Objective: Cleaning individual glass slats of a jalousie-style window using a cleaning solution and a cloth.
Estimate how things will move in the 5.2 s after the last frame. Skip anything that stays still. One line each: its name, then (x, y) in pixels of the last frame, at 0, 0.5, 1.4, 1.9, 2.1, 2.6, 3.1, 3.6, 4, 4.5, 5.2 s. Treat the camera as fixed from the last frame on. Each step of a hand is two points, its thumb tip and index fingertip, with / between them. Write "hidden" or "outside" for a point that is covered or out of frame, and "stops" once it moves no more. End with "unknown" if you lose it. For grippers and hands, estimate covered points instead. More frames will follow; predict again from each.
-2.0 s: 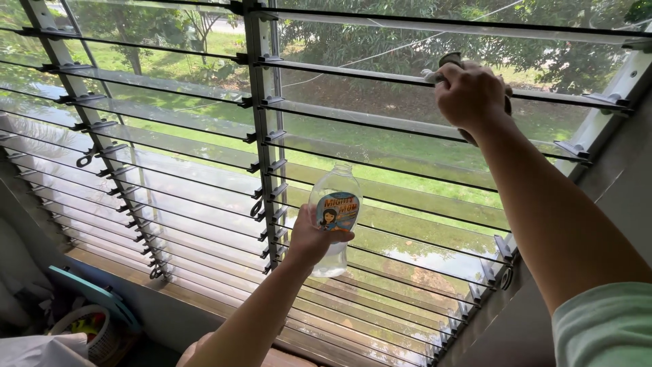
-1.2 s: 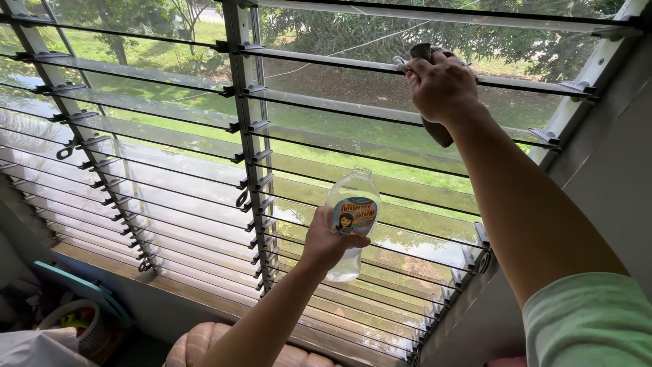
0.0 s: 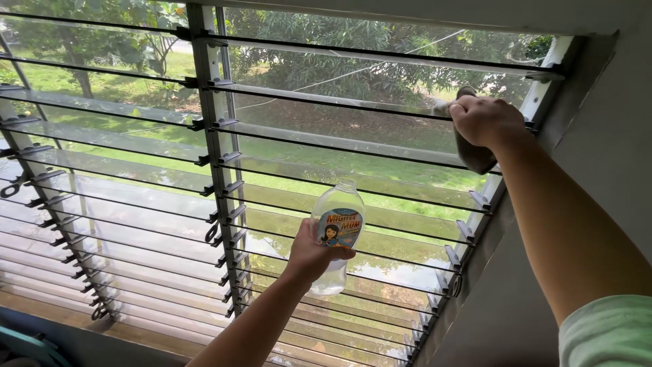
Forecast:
clear Mighty Mom bottle: (336, 236) (337, 236) (317, 197) (253, 160) (233, 153) (225, 141) (222, 143) (216, 146) (212, 156) (232, 156) (220, 154)
gray-green cloth: (472, 133) (504, 136) (475, 137) (410, 134) (418, 135) (325, 121) (366, 129) (289, 96) (275, 91) (252, 93) outside
left hand: (353, 255)/(328, 226) (353, 254)/(329, 225) (337, 213)/(308, 187) (277, 167)/(241, 156) (260, 162)/(220, 150) (253, 150)/(205, 138) (247, 153)/(204, 135) (242, 158)/(203, 138) (238, 172)/(201, 150) (256, 168)/(218, 148) (246, 167)/(206, 148)
right hand: (456, 103)/(457, 105) (492, 106)/(492, 112) (447, 106)/(451, 110) (383, 112)/(383, 106) (391, 103)/(394, 110) (304, 112)/(301, 104) (329, 105)/(341, 117) (247, 72)/(279, 88) (230, 75)/(240, 77) (240, 98)/(220, 83) (263, 21)/(247, 13)

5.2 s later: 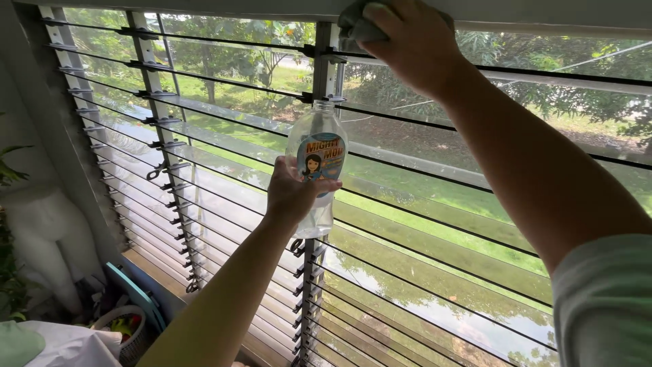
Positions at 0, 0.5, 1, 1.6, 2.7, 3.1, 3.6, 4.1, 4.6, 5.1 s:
clear Mighty Mom bottle: (317, 169) (308, 170) (319, 177) (326, 183) (354, 187) (373, 174) (399, 170) (394, 166) (393, 167) (366, 165)
gray-green cloth: (372, 26) (375, 36) (364, 57) (352, 62) (440, 99) (559, 112) outside outside outside outside
left hand: (338, 184)/(305, 163) (327, 187)/(296, 164) (341, 191)/(308, 168) (347, 194)/(315, 171) (376, 205)/(344, 177) (396, 194)/(362, 166) (420, 189)/(386, 161) (417, 189)/(383, 158) (416, 188)/(382, 156) (390, 186)/(354, 155)
right hand: (377, 51)/(365, 44) (369, 64)/(361, 43) (326, 36)/(338, 38) (324, 34)/(344, 36) (422, 61)/(436, 74) (538, 78)/(554, 88) outside outside outside outside

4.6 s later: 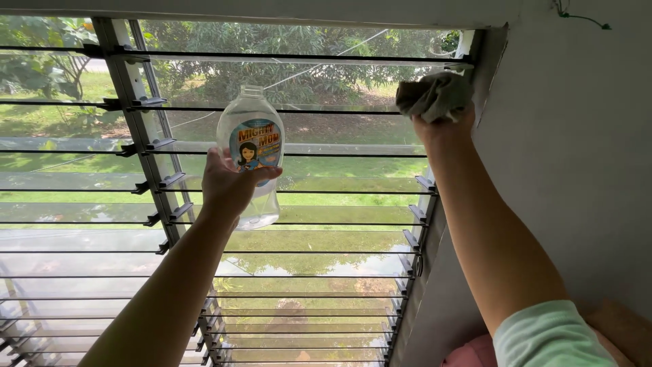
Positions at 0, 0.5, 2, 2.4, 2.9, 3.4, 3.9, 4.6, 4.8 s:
clear Mighty Mom bottle: (252, 157) (224, 161) (183, 178) (132, 188) (88, 186) (87, 199) (87, 206) (178, 176) (198, 174)
gray-green cloth: (435, 96) (427, 81) (302, 75) (210, 68) (118, 63) (193, 66) (134, 71) (354, 79) (402, 77)
left hand: (277, 171)/(238, 148) (254, 176)/(209, 154) (215, 190)/(165, 167) (172, 202)/(115, 181) (133, 198)/(69, 182) (133, 206)/(70, 193) (133, 213)/(66, 203) (211, 187)/(160, 171) (228, 186)/(181, 168)
right hand: (463, 94)/(448, 75) (466, 79)/(441, 68) (300, 41)/(303, 50) (199, 32)/(258, 61) (109, 33)/(106, 34) (199, 54)/(210, 47) (131, 53)/(135, 45) (363, 72)/(372, 58) (411, 65)/(418, 58)

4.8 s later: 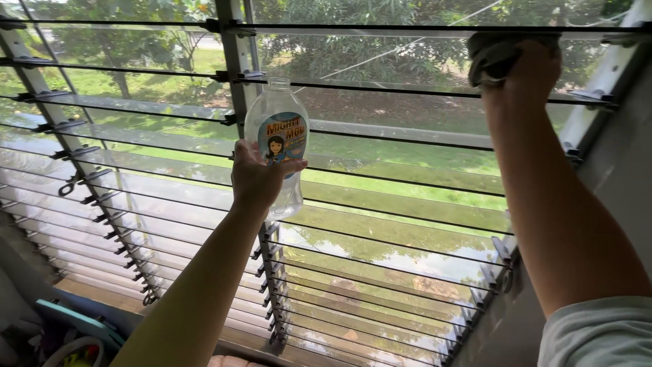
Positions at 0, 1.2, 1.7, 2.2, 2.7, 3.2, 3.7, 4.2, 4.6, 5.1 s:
clear Mighty Mom bottle: (277, 149) (294, 160) (266, 164) (222, 164) (182, 158) (218, 162) (260, 157) (303, 156) (320, 153) (334, 161)
gray-green cloth: (504, 57) (584, 75) (382, 171) (292, 114) (235, 86) (285, 96) (381, 95) (514, 106) (562, 106) (581, 110)
left hand: (303, 163)/(263, 142) (319, 171)/(282, 153) (291, 174)/(254, 158) (251, 173)/(209, 158) (217, 168)/(166, 157) (248, 171)/(203, 159) (284, 170)/(241, 149) (326, 170)/(281, 142) (342, 167)/(303, 142) (357, 174)/(324, 152)
right hand: (519, 42)/(531, 34) (584, 109)/(620, 62) (385, 131)/(379, 140) (314, 107)/(298, 106) (251, 76)/(236, 63) (291, 93)/(281, 82) (415, 95)/(402, 84) (557, 95)/(540, 80) (606, 94)/(602, 85) (636, 85)/(590, 82)

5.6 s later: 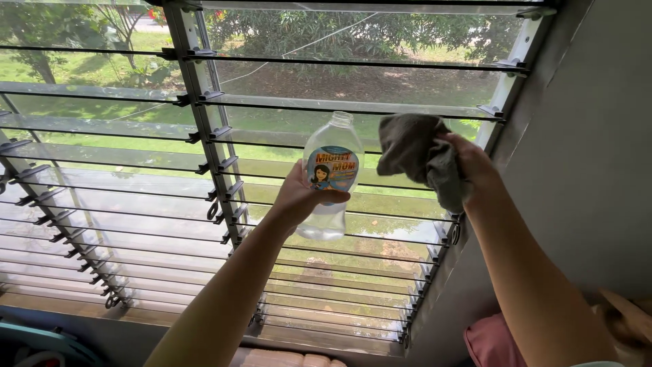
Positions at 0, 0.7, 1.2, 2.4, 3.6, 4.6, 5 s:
clear Mighty Mom bottle: (331, 175) (357, 185) (354, 183) (337, 182) (362, 207) (329, 194) (316, 194)
gray-green cloth: (424, 155) (405, 199) (404, 204) (389, 205) (439, 170) (458, 132) (467, 138)
left hand: (344, 200)/(325, 165) (362, 212)/(361, 177) (358, 207)/(361, 178) (346, 187)/(353, 172) (376, 226)/(353, 193) (346, 209)/(320, 181) (332, 207)/(305, 182)
right hand: (443, 132)/(432, 133) (408, 152)/(377, 163) (399, 179)/(383, 187) (407, 179)/(388, 178) (469, 156)/(449, 148) (438, 111)/(445, 109) (445, 110)/(458, 109)

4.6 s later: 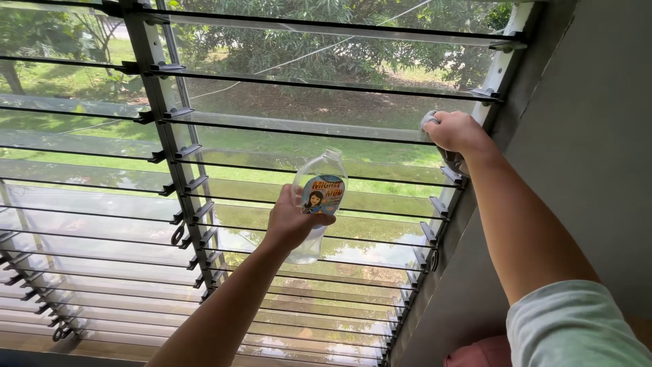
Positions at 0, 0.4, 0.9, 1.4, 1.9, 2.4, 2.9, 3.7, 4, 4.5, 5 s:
clear Mighty Mom bottle: (317, 205) (303, 205) (279, 194) (273, 195) (265, 195) (241, 195) (215, 193) (150, 192) (140, 191) (127, 198) (123, 196)
gray-green cloth: (446, 145) (455, 151) (426, 155) (406, 153) (437, 153) (386, 155) (300, 150) (217, 140) (198, 131) (192, 139) (184, 126)
left hand: (334, 220)/(308, 192) (319, 219)/(293, 192) (300, 202)/(269, 184) (294, 206)/(261, 186) (285, 204)/(251, 187) (263, 201)/(226, 186) (238, 201)/(202, 184) (179, 199)/(136, 183) (171, 199)/(128, 183) (160, 206)/(111, 192) (156, 201)/(105, 187)
right hand: (426, 124)/(433, 122) (433, 123)/(446, 122) (406, 123)/(412, 134) (395, 130)/(391, 124) (417, 129)/(420, 125) (362, 132)/(356, 121) (274, 130)/(271, 120) (190, 120)/(191, 114) (169, 115)/(172, 113) (163, 129)/(150, 109) (176, 101)/(162, 94)

